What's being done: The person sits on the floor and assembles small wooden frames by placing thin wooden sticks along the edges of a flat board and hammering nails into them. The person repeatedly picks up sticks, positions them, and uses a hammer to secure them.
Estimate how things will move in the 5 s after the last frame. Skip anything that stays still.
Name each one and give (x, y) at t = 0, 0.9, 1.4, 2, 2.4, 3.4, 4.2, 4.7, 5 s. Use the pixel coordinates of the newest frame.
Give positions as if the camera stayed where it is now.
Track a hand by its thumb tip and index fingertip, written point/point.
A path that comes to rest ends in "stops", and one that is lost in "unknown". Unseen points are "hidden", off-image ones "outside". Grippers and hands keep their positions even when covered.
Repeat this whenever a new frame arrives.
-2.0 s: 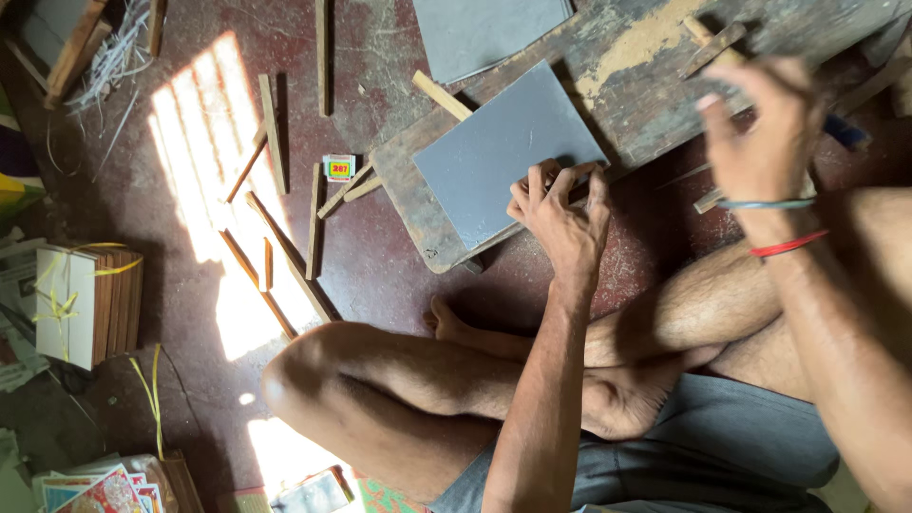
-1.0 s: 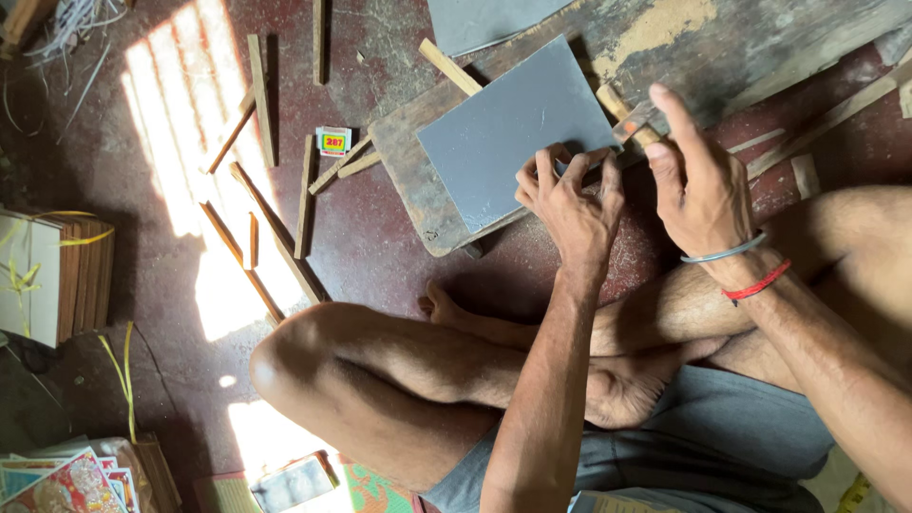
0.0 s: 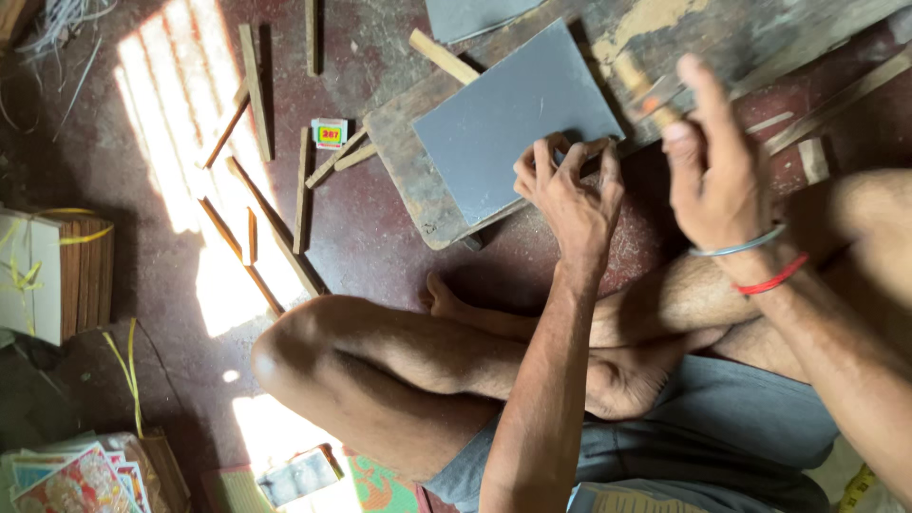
wooden-handled hammer with blue tape: (684, 140) (668, 154) (659, 153) (681, 151) (652, 159) (702, 134) (671, 129) (675, 131) (686, 132)
dark grey board with wooden frame: (516, 123) (517, 122) (512, 119) (515, 129) (507, 133) (516, 141) stops
left hand: (616, 153)/(602, 154) (619, 156)/(606, 152) (616, 155)/(604, 148) (574, 187)/(578, 159) (572, 194)/(577, 160) stops
right hand: (678, 128)/(691, 81) (655, 142)/(652, 92) (655, 140)/(655, 88) (661, 149)/(660, 82) (628, 159)/(610, 110) (656, 141)/(665, 78) (637, 137)/(631, 99) (639, 132)/(630, 90) (655, 141)/(653, 100)

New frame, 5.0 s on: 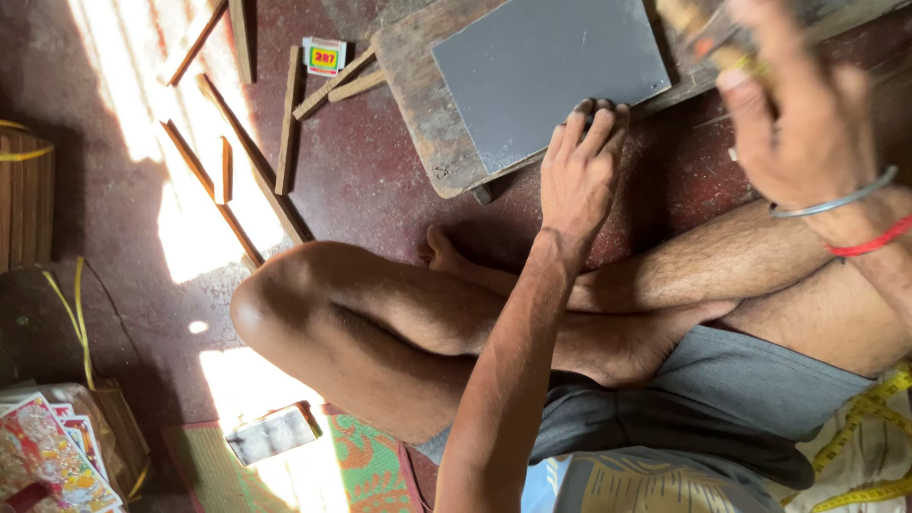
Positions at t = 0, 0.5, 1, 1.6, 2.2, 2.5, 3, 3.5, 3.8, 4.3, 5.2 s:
wooden-handled hammer with blue tape: (752, 74) (801, 49) (735, 81) (757, 71) (815, 48) stops
dark grey board with wooden frame: (550, 71) (558, 67) (564, 59) (566, 56) (579, 54) (575, 52) (589, 122) (585, 174) (590, 157) (586, 112) outside
left hand: (607, 141)/(617, 98) (617, 145)/(623, 102) (614, 136)/(627, 92) (618, 141)/(629, 96) (615, 139)/(631, 110) (549, 42)/outside (520, 89)/(516, 75) (508, 149)/(508, 135) (530, 175)/(524, 167) (345, 343)/(319, 309) (249, 139)/(237, 125)
right hand: (735, 75)/(748, 20) (763, 66)/(776, 27) (720, 63)/(724, 15) (743, 72)/(763, 11) (791, 43)/outside (769, 42)/(795, 12) (684, 127)/(683, 83) (680, 159)/(667, 114) (649, 157)/(644, 129) (646, 114)/(637, 108) outside

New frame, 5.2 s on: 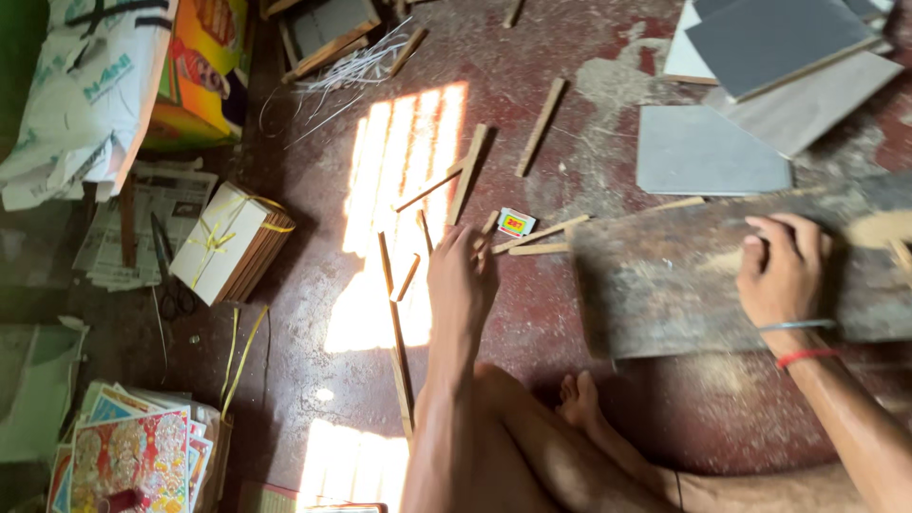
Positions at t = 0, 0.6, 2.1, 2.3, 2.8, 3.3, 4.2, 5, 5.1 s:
light grey board: (710, 150) (710, 150) (710, 150) (710, 150) (731, 161) (738, 86) (745, 305) (827, 343) (827, 343)
thin wooden stick: (487, 228) (487, 228) (427, 224) (432, 220) (443, 187) (451, 174) (658, 365) (754, 319) (746, 323)
left hand: (483, 249)/(482, 238) (537, 232)/(536, 214) (433, 226)/(423, 220) (427, 230)/(427, 232) (440, 211)/(423, 193) (448, 183)/(440, 164) (655, 383)/(642, 362) (649, 342)/(618, 320) (641, 337)/(613, 319)
right hand: (756, 238)/(755, 229) (698, 298)/(702, 296) (766, 244)/(773, 238) (719, 203)/(730, 180) (650, 186)/(675, 164) (705, 213)/(704, 194) (826, 350)/(826, 323) (845, 357)/(841, 343) (833, 360)/(826, 341)

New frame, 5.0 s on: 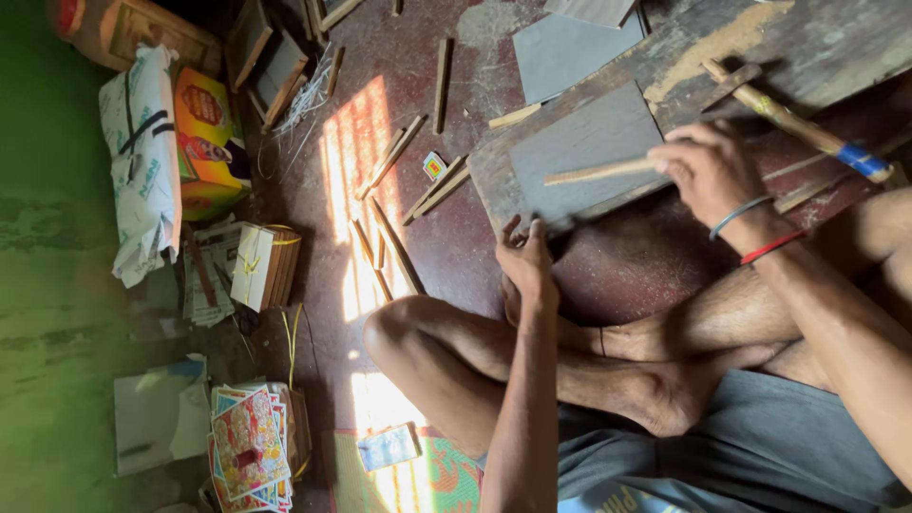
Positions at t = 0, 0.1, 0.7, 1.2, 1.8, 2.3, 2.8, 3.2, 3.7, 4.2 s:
thin wooden stick: (610, 170) (607, 176) (589, 197) (590, 203) (593, 198) (590, 218) (601, 251) (597, 231) (600, 224) (606, 222)
left hand: (539, 223)/(519, 217) (535, 223)/(520, 219) (533, 239)/(527, 219) (534, 237)/(530, 229) (539, 229)/(538, 240) (530, 231)/(520, 231) (526, 249)/(530, 250) (522, 218)/(529, 213) (526, 209)/(535, 201) (523, 234)/(522, 213)
right hand: (665, 167)/(656, 157) (662, 173)/(647, 160) (654, 184)/(627, 178) (645, 186)/(625, 177) (643, 185)/(628, 176) (643, 214)/(640, 202) (634, 262)/(626, 249) (632, 249)/(626, 232) (637, 242)/(630, 224) (639, 239)/(631, 226)

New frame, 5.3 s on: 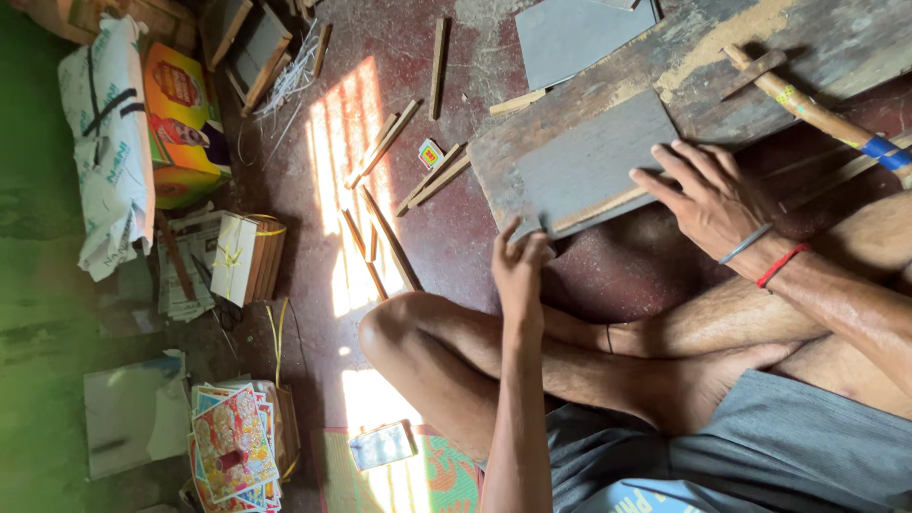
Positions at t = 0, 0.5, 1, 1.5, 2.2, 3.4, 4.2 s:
light grey board: (598, 160) (610, 133) (579, 120) (515, 116) (519, 125) (536, 113) (574, 119)
thin wooden stick: (613, 204) (631, 181) (651, 157) (636, 148) (618, 163) (610, 180) (620, 168)
left hand: (541, 239)/(518, 221) (591, 218)/(591, 225) (543, 191)/(545, 187) (478, 184)/(485, 182) (478, 188)/(486, 185) (490, 180)/(498, 178) (526, 176)/(519, 173)
right hand: (683, 197)/(639, 174) (621, 208)/(616, 216) (627, 177)/(619, 180) (687, 153)/(685, 138) (677, 146)/(670, 123) (674, 133)/(663, 114) (677, 107)/(672, 104)

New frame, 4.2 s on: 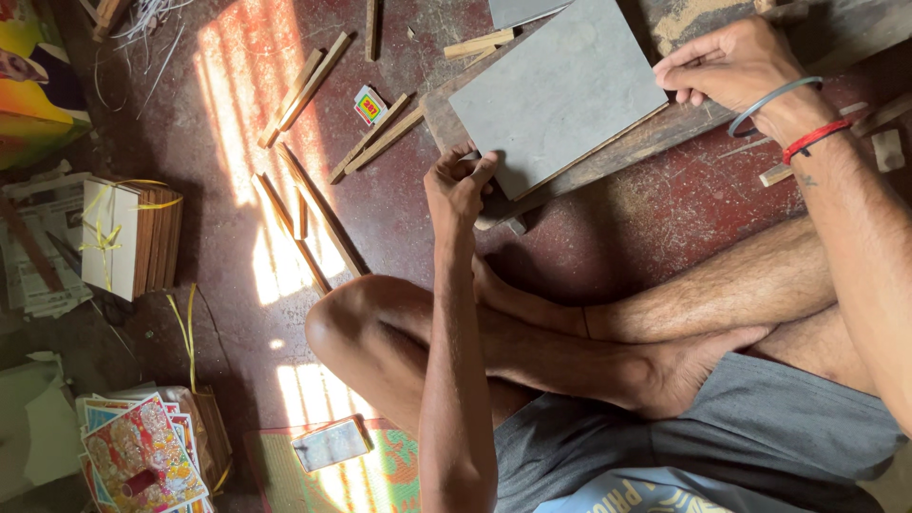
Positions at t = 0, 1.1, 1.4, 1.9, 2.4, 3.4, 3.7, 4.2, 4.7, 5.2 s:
left hand: (494, 157)/(483, 152) (490, 161)/(483, 154) (491, 162)/(482, 155) (488, 163)/(481, 155) (488, 161)/(483, 157) (629, 176)/(632, 119) (642, 167)/(630, 110) (619, 168)/(621, 118) (613, 168)/(616, 113) (623, 174)/(622, 116)
right hand: (668, 79)/(662, 74) (660, 98)/(658, 84) (663, 93)/(660, 80) (666, 91)/(659, 82) (659, 95)/(657, 80) (658, 94)/(657, 79) (659, 94)/(653, 80) outside outside outside

